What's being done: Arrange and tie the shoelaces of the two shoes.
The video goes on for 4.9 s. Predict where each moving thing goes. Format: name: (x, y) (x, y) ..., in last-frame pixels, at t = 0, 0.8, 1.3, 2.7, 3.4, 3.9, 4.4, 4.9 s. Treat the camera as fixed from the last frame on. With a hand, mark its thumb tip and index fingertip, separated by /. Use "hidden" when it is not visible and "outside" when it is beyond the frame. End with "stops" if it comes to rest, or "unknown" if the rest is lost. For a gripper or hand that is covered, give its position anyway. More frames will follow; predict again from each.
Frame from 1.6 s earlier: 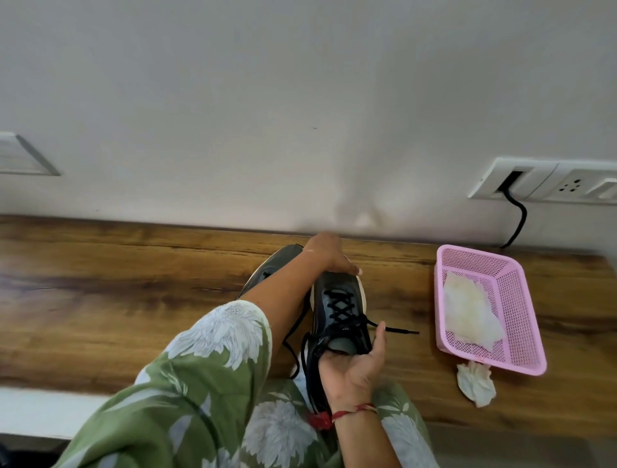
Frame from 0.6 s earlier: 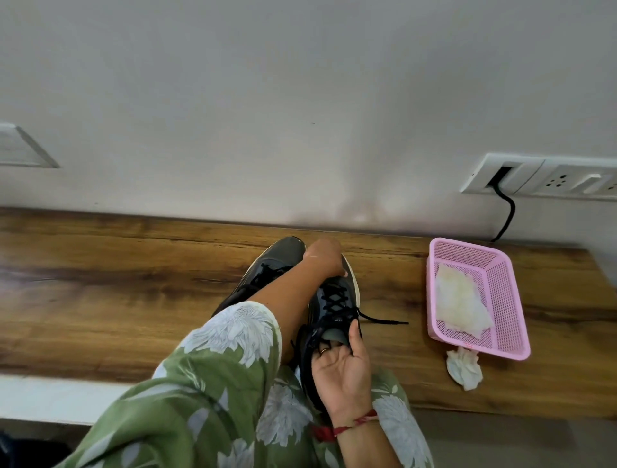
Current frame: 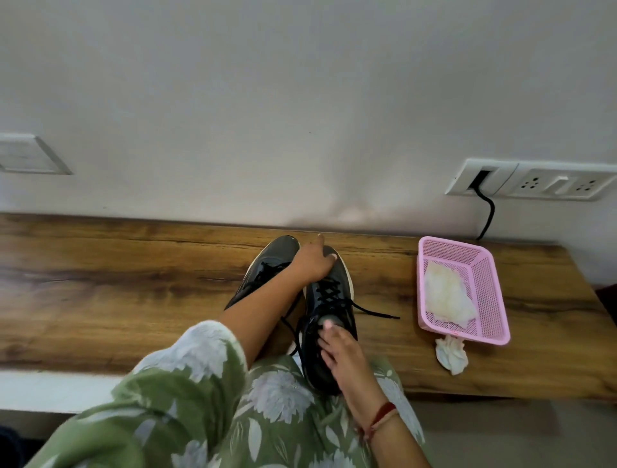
black shoelace: (331, 299) (329, 304) (327, 302) (333, 307) (346, 306) (342, 311) (332, 313) (331, 310)
left hand: (334, 252)/(320, 236) (293, 307)/(303, 298) (308, 310)/(307, 315) (311, 285)/(326, 282) (328, 293)/(334, 292) (322, 272)/(324, 275) (265, 277)/(276, 279) (265, 304)/(255, 274)
right hand: (325, 319)/(317, 321) (292, 360)/(319, 367) (354, 302)/(357, 293) (343, 311)/(334, 307) (394, 287)/(387, 279) (408, 288)/(391, 283) (420, 281)/(406, 286) (383, 327)/(364, 319)

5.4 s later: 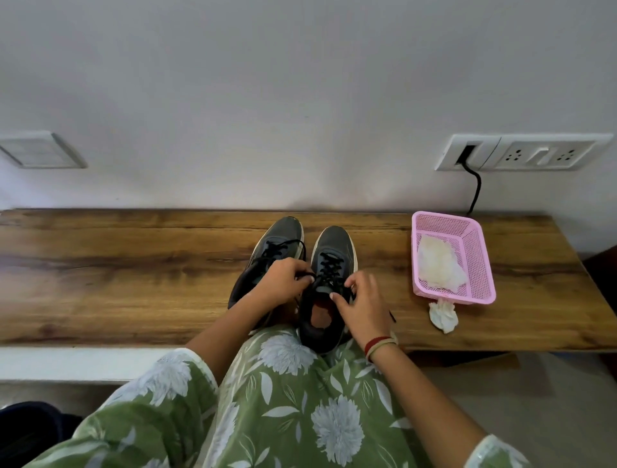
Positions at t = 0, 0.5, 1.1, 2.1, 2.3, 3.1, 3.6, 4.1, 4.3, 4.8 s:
left hand: (310, 275)/(312, 277) (295, 270)/(291, 278) (306, 279)/(303, 282) (297, 278)/(294, 288) (295, 280)/(291, 290) (306, 289)/(304, 287) (300, 308)/(299, 309) (333, 254)/(313, 237) (333, 259)/(315, 235) (323, 241)/(309, 229)
right hand: (333, 294)/(347, 287) (338, 290)/(344, 293) (331, 298)/(342, 291) (342, 286)/(338, 282) (350, 289)/(346, 287) (332, 298)/(326, 304) (329, 276)/(315, 286) (324, 278)/(320, 279) (326, 281)/(324, 284) (350, 299)/(327, 304)

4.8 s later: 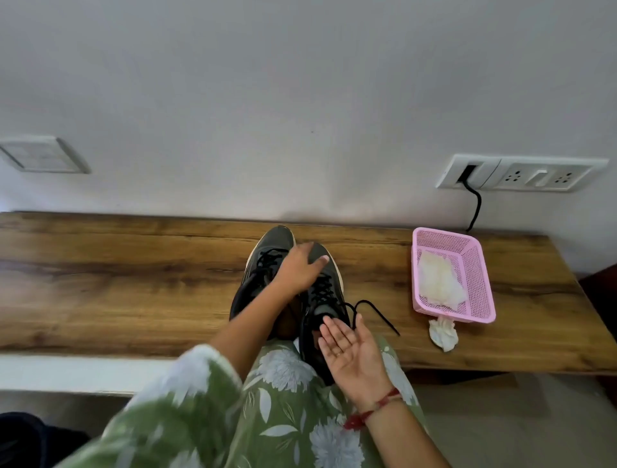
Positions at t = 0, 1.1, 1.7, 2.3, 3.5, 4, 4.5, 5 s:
black shoelace: (325, 294) (321, 301) (338, 307) (321, 306) (331, 284) (332, 286) (337, 277) (337, 272)
left hand: (325, 255)/(312, 242) (278, 280)/(293, 280) (321, 302)/(321, 292) (299, 258)/(306, 259) (322, 174)/(328, 161) (343, 185)/(338, 177) (361, 201)/(347, 191) (353, 199)/(342, 188)
right hand: (351, 315)/(328, 319) (358, 291)/(361, 273) (374, 272)/(372, 260) (359, 248)/(357, 237) (374, 186)/(376, 172) (375, 182)/(387, 167) (366, 195)/(356, 188) (356, 194)/(351, 186)

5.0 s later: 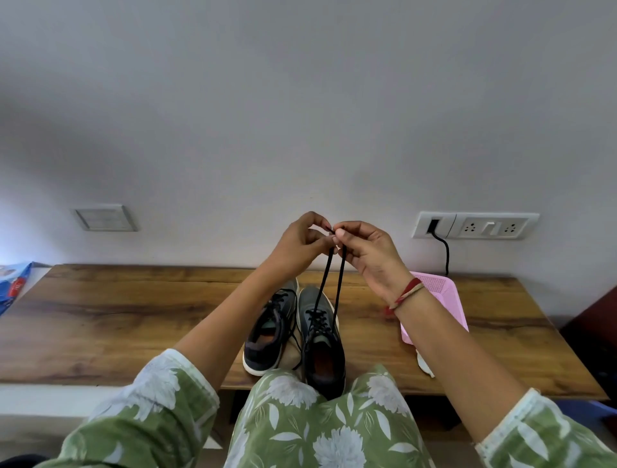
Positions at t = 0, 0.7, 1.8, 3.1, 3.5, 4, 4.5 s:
black shoelace: (329, 285) (321, 288) (325, 282) (319, 312) (322, 328) stops
left hand: (337, 236)/(329, 230) (316, 251)/(328, 245) (282, 263)/(287, 265) (281, 302)/(280, 304) (271, 305)/(273, 311) (273, 320)/(264, 307) (305, 328)/(310, 324)
right hand: (338, 232)/(334, 227) (333, 254)/(330, 252) (371, 255)/(375, 256) (359, 295)/(360, 297) (376, 321)/(378, 322) (371, 329)/(372, 332) (333, 334)/(329, 330)

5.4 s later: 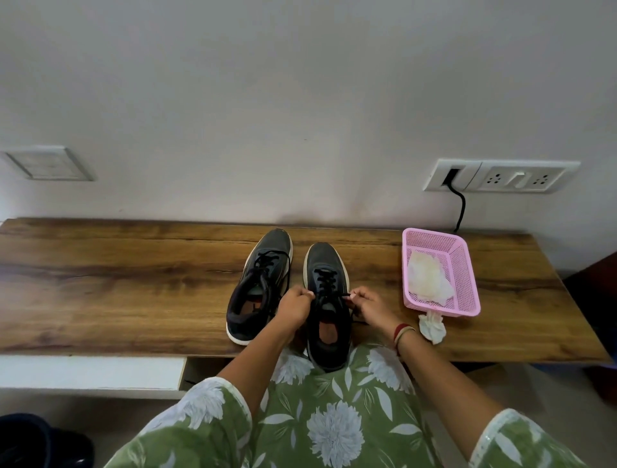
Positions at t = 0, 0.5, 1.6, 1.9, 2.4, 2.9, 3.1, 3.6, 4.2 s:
black shoelace: (328, 292) (328, 287) (331, 264) (330, 266) (330, 266) (330, 266) (328, 268) (321, 267) (325, 276)
left hand: (310, 294)/(311, 301) (300, 282)/(306, 295) (322, 270)/(327, 265) (315, 269)/(329, 266) (330, 282)/(322, 276) (330, 288)/(328, 287) (326, 285)/(324, 282) (314, 282)/(329, 276) (306, 283)/(305, 287)
right hand: (350, 296)/(348, 300) (345, 282)/(347, 293) (327, 274)/(328, 270) (332, 277)/(330, 263) (332, 281)/(326, 273) (333, 277)/(329, 276) (330, 285)/(329, 286) (327, 288)/(325, 285) (342, 291)/(347, 295)

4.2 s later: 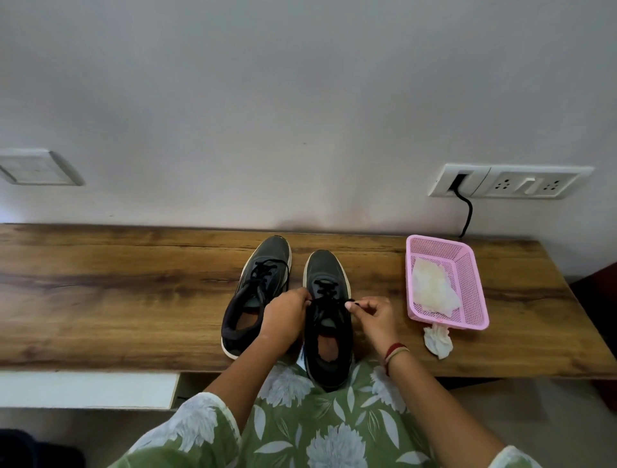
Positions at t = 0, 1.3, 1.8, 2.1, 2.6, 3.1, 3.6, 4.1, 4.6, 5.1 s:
grey and black sneaker: (327, 318) (342, 297) (367, 292) stops
grey and black sneaker: (256, 294) (262, 295) (290, 296) (295, 297) (297, 299) (297, 306) stops
black shoelace: (328, 303) (361, 286) stops
black shoelace: (263, 274) (263, 274) (263, 274) (263, 274) (282, 275) (276, 274) (259, 302) (252, 290) (272, 286) (278, 309)
left hand: (305, 295)/(305, 300) (258, 292)/(246, 293) (275, 314)/(272, 295) (281, 309)/(280, 293) (299, 293)/(292, 271) (292, 273)/(300, 268) (286, 234)/(292, 224) (281, 185)/(299, 183) (296, 171)/(299, 149) (324, 173)/(328, 166)
right hand: (343, 304)/(349, 309) (364, 300)/(357, 276) (384, 299)/(380, 274) (342, 291)/(342, 267) (316, 288)/(315, 290) (297, 280)/(300, 268) (312, 259)/(298, 250) (315, 215)/(306, 208) (336, 178)/(329, 183) (312, 196)/(305, 201)

